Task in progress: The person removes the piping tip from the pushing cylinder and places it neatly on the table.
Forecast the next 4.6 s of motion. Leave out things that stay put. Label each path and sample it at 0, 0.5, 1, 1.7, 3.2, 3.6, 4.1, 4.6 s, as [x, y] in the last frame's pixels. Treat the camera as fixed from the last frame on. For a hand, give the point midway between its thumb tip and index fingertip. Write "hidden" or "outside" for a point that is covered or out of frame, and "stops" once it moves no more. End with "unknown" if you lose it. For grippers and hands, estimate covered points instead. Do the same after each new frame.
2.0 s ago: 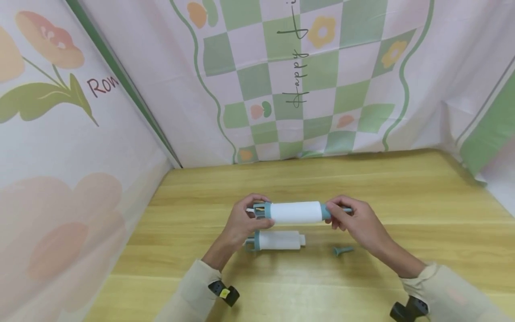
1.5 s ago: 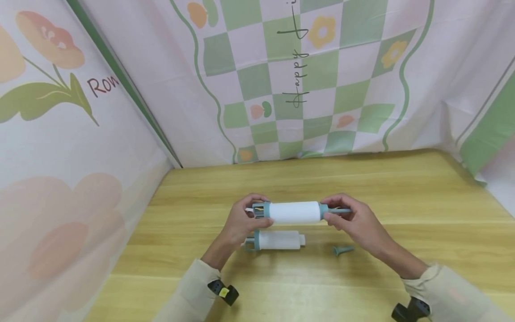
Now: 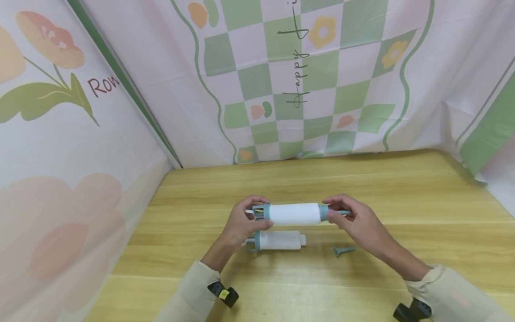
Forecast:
white piping cylinder with teal plunger end: [287, 213] [286, 215] [285, 214] [289, 214] [284, 211] [281, 208] [277, 202] [273, 197]
left hand: [281, 213] [280, 214] [280, 214] [280, 214] [277, 211] [274, 209] [271, 207] [267, 207]

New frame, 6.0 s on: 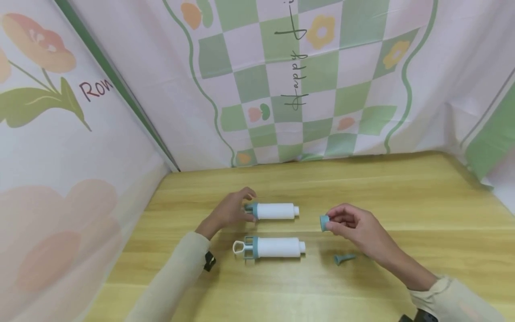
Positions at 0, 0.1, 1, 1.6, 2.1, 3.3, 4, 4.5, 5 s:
teal screw ring: [324, 223] [324, 223] [318, 226] [314, 226] [313, 227] [307, 224] stops
left hand: [267, 209] [267, 206] [297, 219] [320, 226] [322, 228] [317, 224] stops
right hand: [338, 220] [337, 220] [332, 223] [328, 224] [326, 224] [333, 227] [327, 227] [324, 226] [319, 225]

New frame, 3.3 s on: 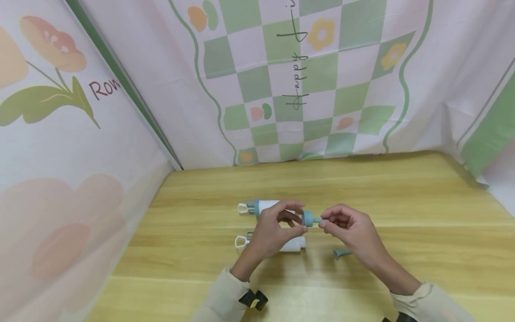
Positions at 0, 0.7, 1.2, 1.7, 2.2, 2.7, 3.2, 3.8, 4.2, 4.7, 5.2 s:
teal screw ring: [307, 218] [308, 220] [305, 221] [304, 220] [304, 221] [311, 218] [337, 214] [361, 204] [371, 198] [371, 201] [371, 208]
long teal piping tip: [317, 220] [310, 221] [307, 221] [308, 220] [306, 220] [302, 219] [312, 215] [318, 206] [323, 196] [341, 202] [347, 210]
left hand: [317, 218] [317, 220] [314, 218] [314, 218] [313, 220] [311, 218] [317, 220] [325, 209] [331, 201] [347, 206] [351, 212]
right hand: [332, 221] [327, 222] [324, 220] [319, 219] [316, 220] [323, 216] [349, 213] [373, 202] [382, 195] [380, 201] [380, 208]

